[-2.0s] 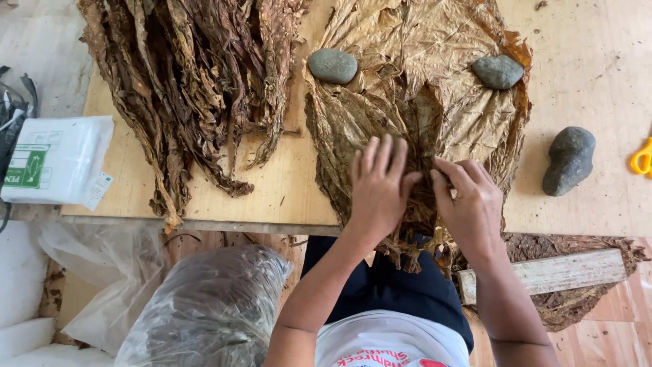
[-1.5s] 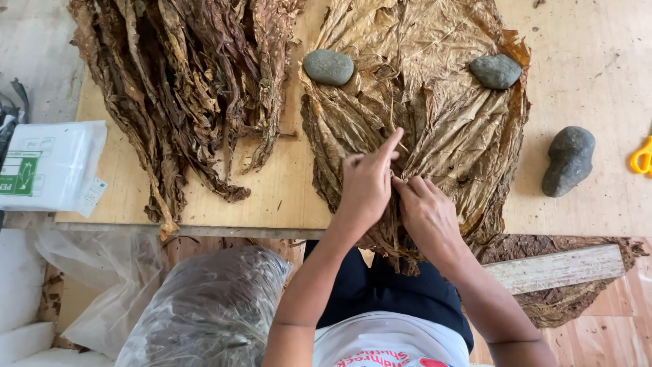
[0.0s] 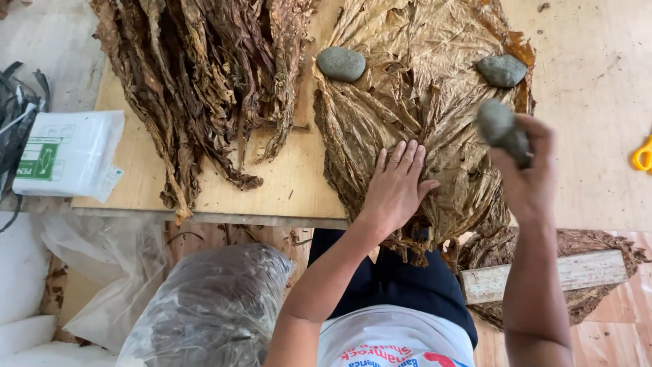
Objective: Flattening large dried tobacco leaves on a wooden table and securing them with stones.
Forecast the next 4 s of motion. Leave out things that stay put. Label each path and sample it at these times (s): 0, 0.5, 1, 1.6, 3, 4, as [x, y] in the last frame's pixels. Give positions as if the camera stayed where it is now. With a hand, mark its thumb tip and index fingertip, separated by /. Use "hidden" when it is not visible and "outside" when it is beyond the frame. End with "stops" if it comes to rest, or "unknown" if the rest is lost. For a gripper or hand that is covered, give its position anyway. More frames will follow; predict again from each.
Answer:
elongated dark grey stone: [504, 133] [422, 141] [423, 141] [431, 139] stops
broad golden tobacco leaf: [423, 110] [423, 110] [423, 110] [414, 116] [448, 104] [432, 118]
left hand: [440, 182]/[422, 146] [421, 170]/[415, 168] [414, 99]/[408, 84] [351, 142]/[337, 145] [356, 177]/[341, 149] [368, 206]/[348, 174]
right hand: [492, 155]/[519, 118] [423, 161]/[423, 137] [426, 161]/[426, 132] [362, 227]/[375, 201] [495, 171]/[499, 173] [481, 210]/[497, 181]

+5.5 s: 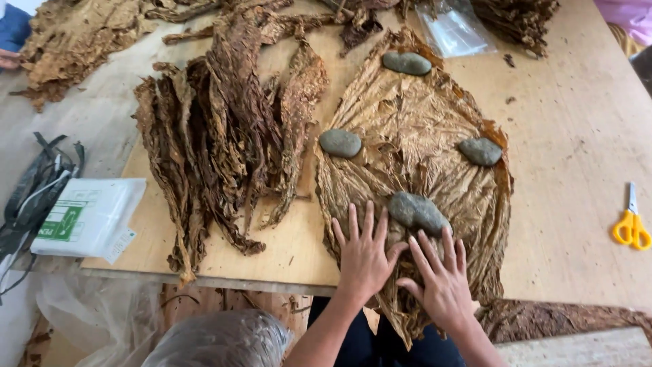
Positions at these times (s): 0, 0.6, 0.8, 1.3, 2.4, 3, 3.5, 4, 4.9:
speckled brown tobacco leaf: [303, 102] [303, 102] [303, 102] [303, 102] [303, 102] [297, 95] [298, 90] [320, 118] [400, 236]
left hand: [407, 244]/[386, 206] [402, 243]/[385, 208] [399, 243]/[373, 206] [399, 239]/[374, 207] [421, 153]/[413, 128] [303, 150]/[287, 136] [288, 136]/[291, 135] [304, 152]/[307, 145] [401, 303]/[386, 267]
right hand: [396, 284]/[411, 239] [395, 320]/[409, 254] [382, 312]/[395, 263] [382, 296]/[394, 264] [385, 294]/[399, 261] [387, 290]/[403, 265] [386, 290]/[401, 262] [399, 329]/[396, 267] [420, 283]/[422, 241]

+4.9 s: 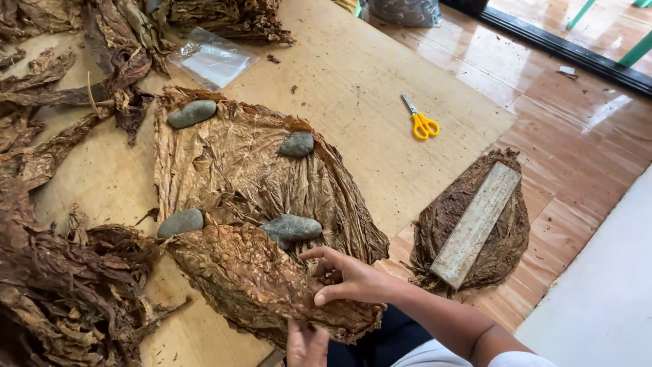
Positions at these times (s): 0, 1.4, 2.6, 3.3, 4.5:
speckled brown tobacco leaf: [267, 280] [275, 291] [287, 301] [315, 278] [319, 282]
left hand: [323, 321]/[299, 296] [329, 326]/[319, 311] [314, 323]/[313, 345] [274, 320]/[275, 303] [222, 326]/[232, 325]
right hand: [316, 299]/[300, 257] [319, 289]/[303, 245] [320, 307]/[315, 306] [359, 231]/[348, 233] [399, 215]/[396, 195]

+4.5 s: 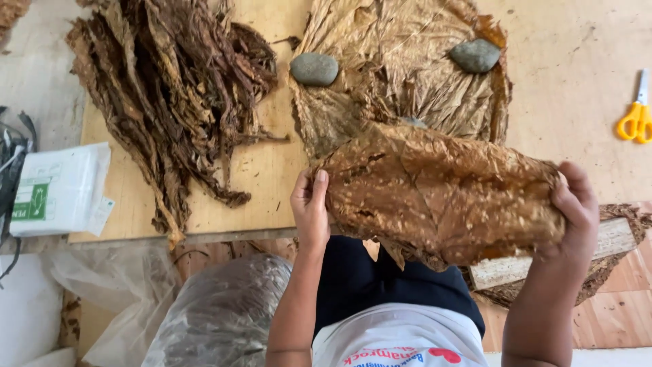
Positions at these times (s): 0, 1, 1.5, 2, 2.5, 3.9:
speckled brown tobacco leaf: [438, 196] outside outside outside [494, 13] [424, 107]
left hand: [321, 174]/[328, 178] [508, 220]/[479, 206] outside/[554, 271] [508, 293]/[533, 269] [438, 160]/[442, 155] [387, 150]/[384, 137]
right hand: [554, 192]/[565, 171] outside outside outside [448, 6]/outside [464, 128]/[465, 125]

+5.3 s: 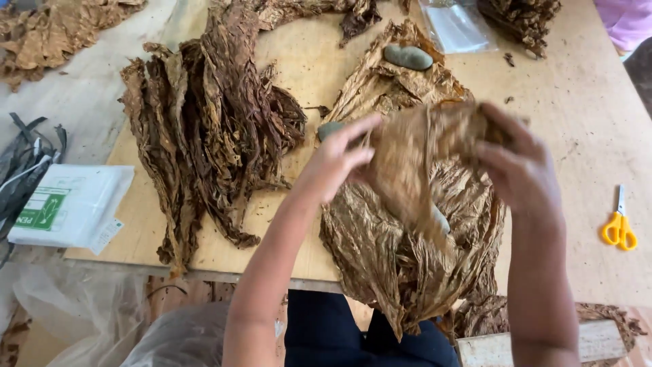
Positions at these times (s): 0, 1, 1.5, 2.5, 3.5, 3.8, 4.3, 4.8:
elongated dark grey stone: [437, 219] [437, 219] [437, 219] [437, 219] [419, 214] [456, 219] [476, 206] [453, 203]
speckled brown tobacco leaf: [423, 153] [414, 126] [418, 161] [411, 166] [416, 132] [419, 135] [415, 135] [408, 172]
left hand: [375, 155]/[380, 117] [385, 173]/[377, 152] [383, 194]/[364, 155] [419, 296]/[438, 253] [409, 183]/[420, 179] [402, 174]/[418, 155] [406, 199]/[426, 172] [397, 257]/[430, 249]
right hand: [478, 148]/[478, 108] [458, 180]/[456, 163] [474, 188]/[474, 156] [462, 229]/[456, 198] [418, 230]/[448, 195] [449, 239]/[485, 215] [471, 231]/[483, 181] [462, 222]/[484, 190]

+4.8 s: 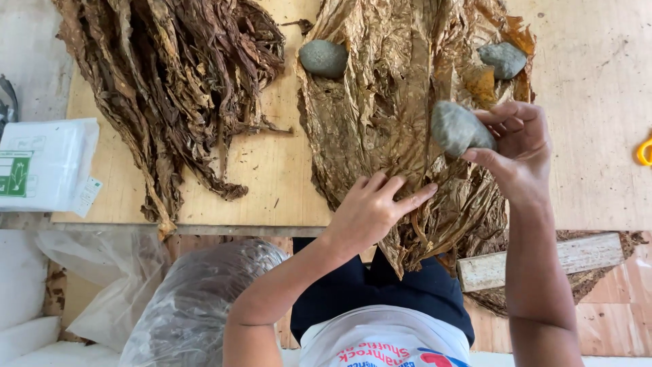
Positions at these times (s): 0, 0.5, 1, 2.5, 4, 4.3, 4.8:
elongated dark grey stone: [461, 131] [424, 157] [419, 160] stops
speckled brown tobacco leaf: [407, 97] [411, 98] [417, 94] [420, 86] [413, 97] [413, 88] [416, 84]
left hand: [396, 197]/[433, 186] [418, 225]/[435, 202] [408, 227]/[425, 202] [342, 14]/[336, 3] [476, 103]/[464, 38] [475, 102]/[469, 31] [471, 101]/[466, 39]
right hand: [471, 153]/[500, 112] [429, 174]/[440, 147] [490, 154]/[507, 142] [466, 76]/[462, 38] [471, 51]/[495, 48] [494, 43]/[500, 45] [508, 49]/[508, 57]

